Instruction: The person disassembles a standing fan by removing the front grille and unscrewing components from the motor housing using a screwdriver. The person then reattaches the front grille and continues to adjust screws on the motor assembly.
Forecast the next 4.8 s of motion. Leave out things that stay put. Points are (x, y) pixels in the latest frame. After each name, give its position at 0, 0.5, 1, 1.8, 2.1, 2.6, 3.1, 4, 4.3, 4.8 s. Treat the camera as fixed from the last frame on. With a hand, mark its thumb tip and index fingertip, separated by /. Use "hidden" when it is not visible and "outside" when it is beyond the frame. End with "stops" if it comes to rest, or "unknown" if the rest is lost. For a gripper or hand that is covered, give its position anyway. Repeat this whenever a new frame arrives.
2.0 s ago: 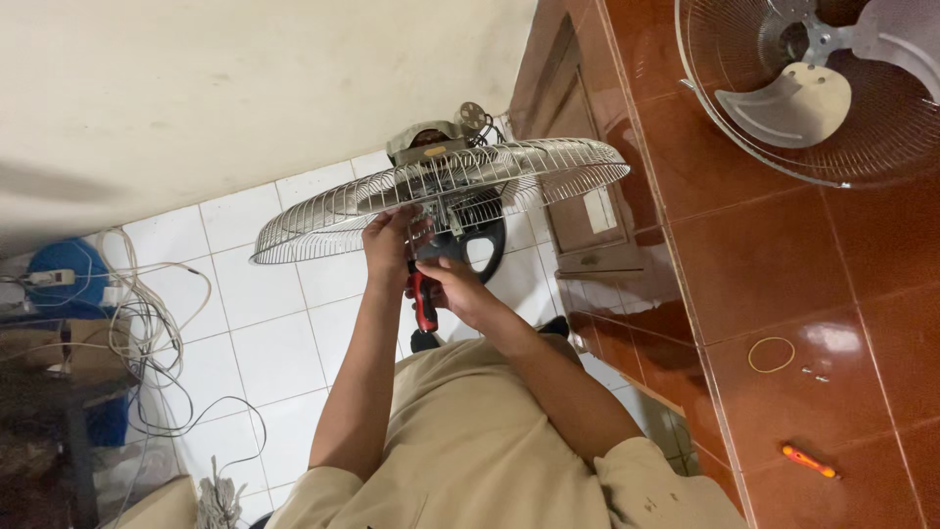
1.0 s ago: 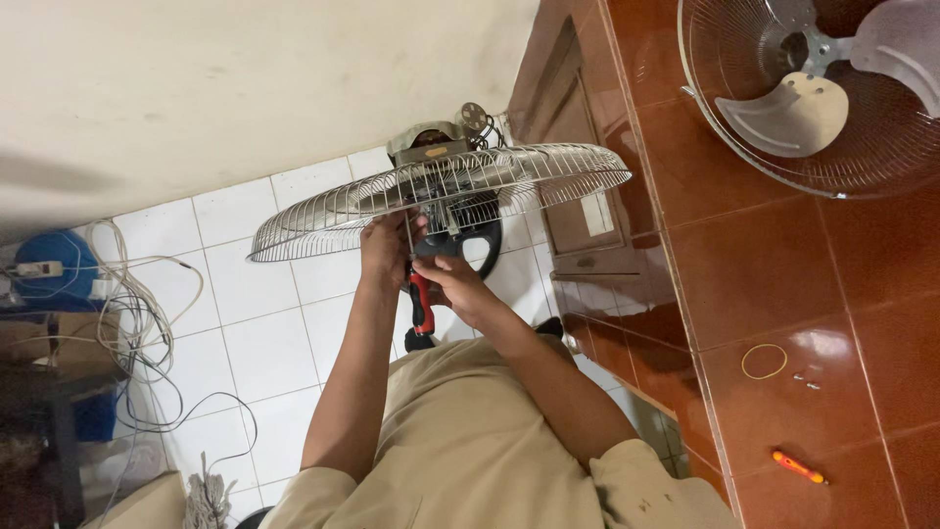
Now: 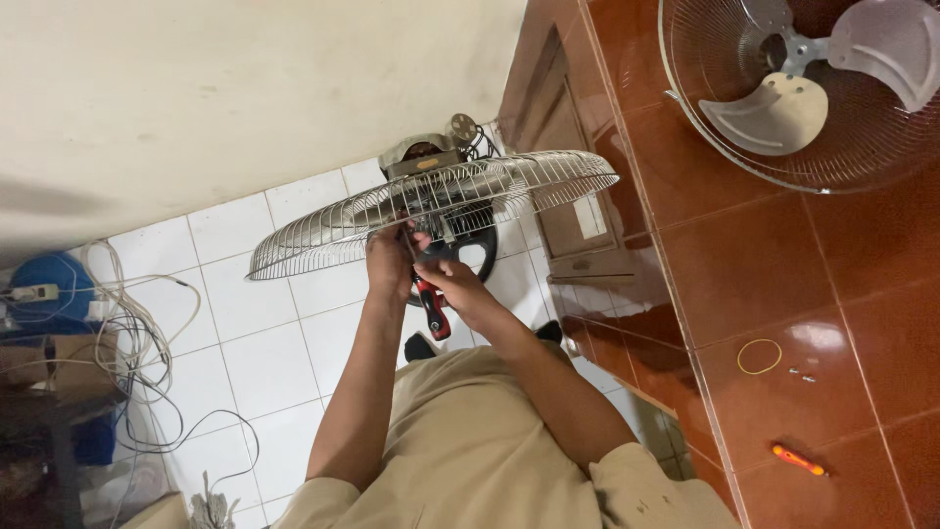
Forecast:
red and black screwdriver: (427, 294) (429, 286) (432, 291) (464, 298) (496, 306) (591, 351) (714, 401) (779, 395) stops
yellow rubber band: (759, 356) (759, 356) (759, 356) (759, 356) (759, 356) (759, 356) (759, 356) (759, 356) (770, 355) (784, 357)
left hand: (393, 219)/(408, 218) (395, 211)/(407, 214) (398, 208)/(405, 212) (419, 247)/(427, 250) (469, 272)/(475, 268) (573, 316)/(580, 313) (713, 377)/(725, 372) (771, 382)/(781, 365) (759, 373)/(762, 367) (757, 359)/(759, 356)
right hand: (418, 266)/(418, 275) (424, 265)/(415, 271) (421, 267)/(424, 257) (443, 283)/(446, 288) (489, 281)/(484, 295) (604, 329)/(589, 316) (710, 379)/(705, 379) (777, 377)/(768, 377) (774, 372)/(768, 373) (781, 373)/(775, 375)

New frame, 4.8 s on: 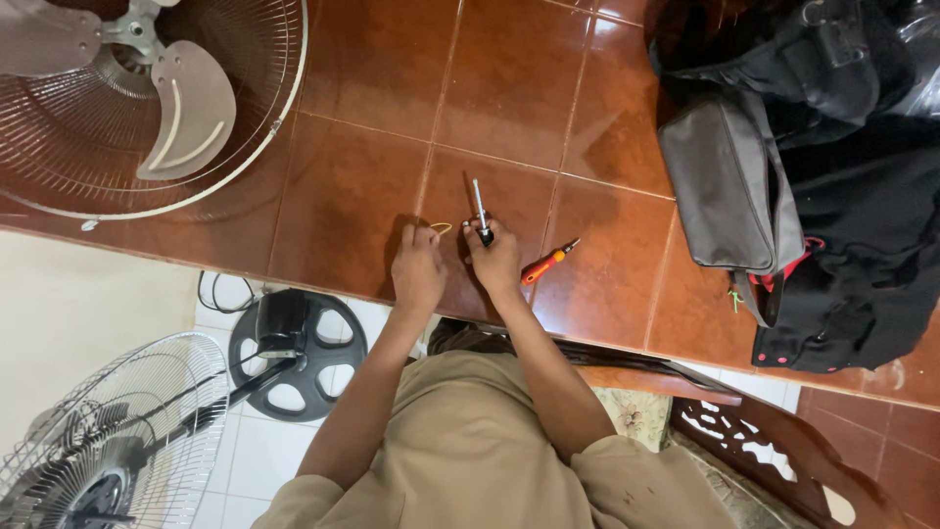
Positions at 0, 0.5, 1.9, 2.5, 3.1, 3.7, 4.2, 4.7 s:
red and black screwdriver: (485, 235) (499, 232) (494, 255) (297, 385) (208, 504) (146, 462) (79, 454) (70, 453)
yellow rubber band: (438, 229) (476, 176) (462, 157) stops
left hand: (435, 244)/(433, 239) (466, 179)/(467, 173) (415, 253)/(412, 214) (268, 387)/(274, 375) (178, 511)/(188, 500) (107, 461)/(118, 450) (28, 460)/(49, 449) (27, 457)/(40, 448)
right hand: (467, 226)/(470, 228) (486, 214)/(481, 218) (474, 245)/(477, 242) (291, 395)/(271, 377) (218, 515)/(193, 492) (162, 478)/(182, 470) (92, 463)/(136, 460) (89, 464)/(130, 460)

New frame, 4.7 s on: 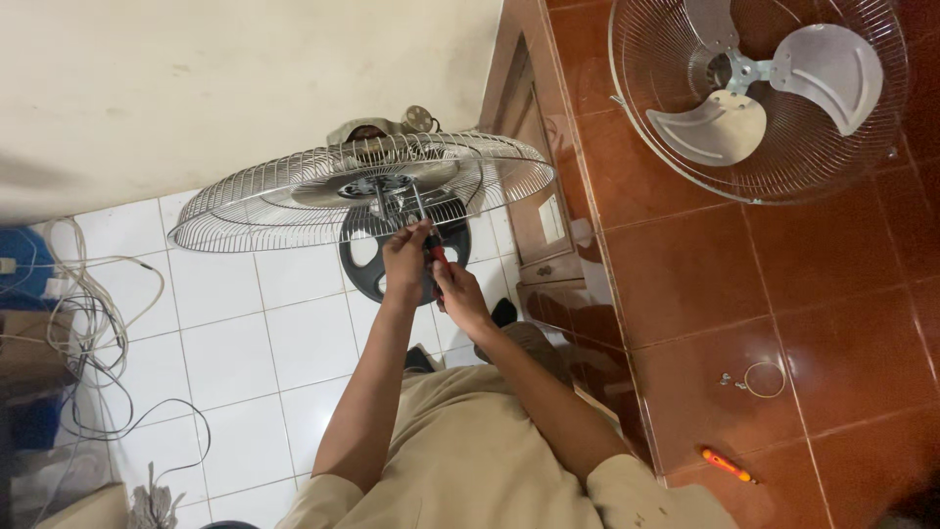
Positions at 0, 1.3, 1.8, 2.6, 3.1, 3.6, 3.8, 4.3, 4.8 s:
red and black screwdriver: (435, 247) (429, 246) (445, 238) (447, 228) (443, 228) (443, 238) (442, 241) (445, 238) (444, 249)
standing fan with rear wire grille: (364, 188) (364, 188) (396, 192) (389, 195) (381, 196) (389, 184) (393, 180) (394, 187) (388, 190)
left hand: (424, 223)/(429, 226) (417, 219)/(422, 228) (391, 206)/(400, 210) (399, 205)/(408, 217) (398, 206)/(406, 222) (404, 203)/(411, 214) (407, 201)/(412, 212) (407, 205)/(410, 218) (403, 207)/(409, 198)
right hand: (437, 264)/(439, 285) (438, 256)/(422, 270) (459, 239)/(435, 252) (463, 226)/(435, 239) (457, 226)/(433, 240) (456, 234)/(433, 248) (457, 236)/(434, 248) (439, 241)/(446, 249) (458, 242)/(435, 251)

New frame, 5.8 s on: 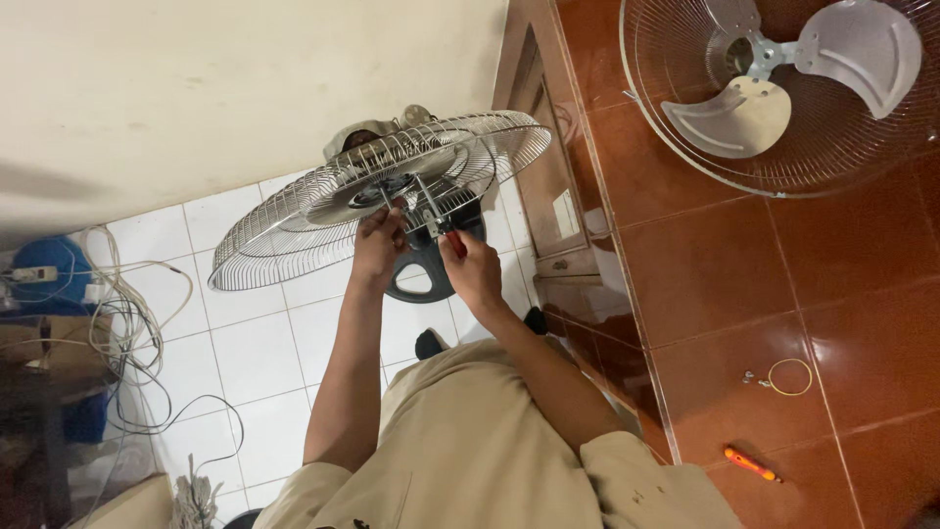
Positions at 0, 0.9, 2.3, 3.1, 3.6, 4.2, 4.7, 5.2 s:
standing fan with rear wire grille: (379, 193) (386, 194) (385, 192) (389, 189) (402, 192) (395, 188) stops
left hand: (396, 210)/(406, 203) (418, 208)/(448, 216) (395, 198)/(415, 214) (399, 198)/(416, 211) (398, 201)/(429, 199) (406, 195)/(424, 191) (423, 196)/(427, 197) (428, 190)/(428, 191)
right hand: (440, 238)/(451, 247) (456, 228)/(439, 242) (467, 223)/(458, 247) (466, 225)/(463, 238) (471, 226)/(457, 245) (439, 239)/(454, 234) (461, 235)/(444, 249) (450, 239)/(459, 232)

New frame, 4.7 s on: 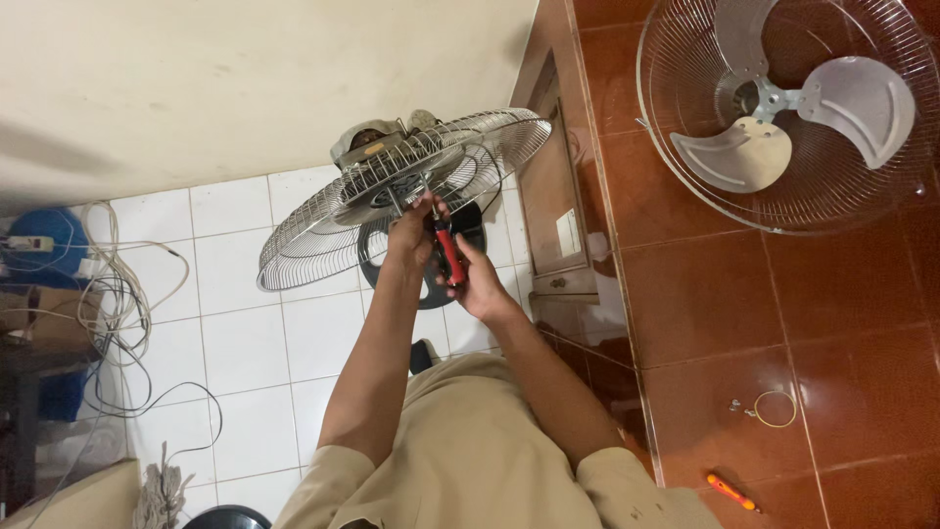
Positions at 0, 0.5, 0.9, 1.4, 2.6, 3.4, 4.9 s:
red and black screwdriver: (445, 242) (451, 229) (445, 238) (446, 219) (423, 247) (432, 246) (425, 248)
standing fan with rear wire grille: (402, 191) (397, 189) (402, 186) (382, 191) (378, 197) stops
left hand: (427, 195)/(430, 196) (432, 190)/(432, 191) (422, 192)/(428, 191) (381, 190)/(402, 191) (403, 207)/(402, 205) (382, 202)/(408, 199) (390, 197)/(394, 192)
right hand: (461, 237)/(443, 248) (450, 239)/(459, 233) (465, 227)/(453, 247) (463, 216)/(444, 238) (424, 244)/(422, 254) (439, 238)/(429, 252) (429, 244)/(428, 252)

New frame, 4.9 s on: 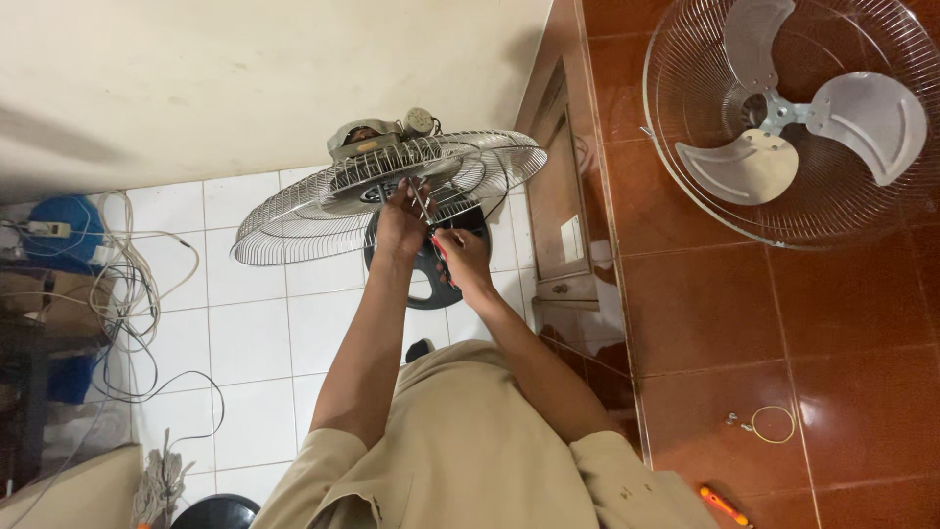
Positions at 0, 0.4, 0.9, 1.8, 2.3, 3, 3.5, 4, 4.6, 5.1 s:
left hand: (402, 185)/(406, 181) (406, 184)/(412, 182) (404, 187)/(409, 179) (403, 186)/(411, 183) (393, 186)/(411, 182) (391, 189)/(410, 180) (389, 184)/(409, 180) (391, 183)/(412, 179) (428, 184)/(423, 182) (418, 178)/(426, 172)
right hand: (438, 231)/(437, 240) (445, 232)/(442, 235) (441, 231)/(439, 238) (443, 231)/(441, 238) (442, 232)/(440, 237) (448, 226)/(440, 239) (436, 228)/(446, 220) (439, 213)/(442, 225) (419, 222)/(434, 214) (446, 228)/(437, 248)

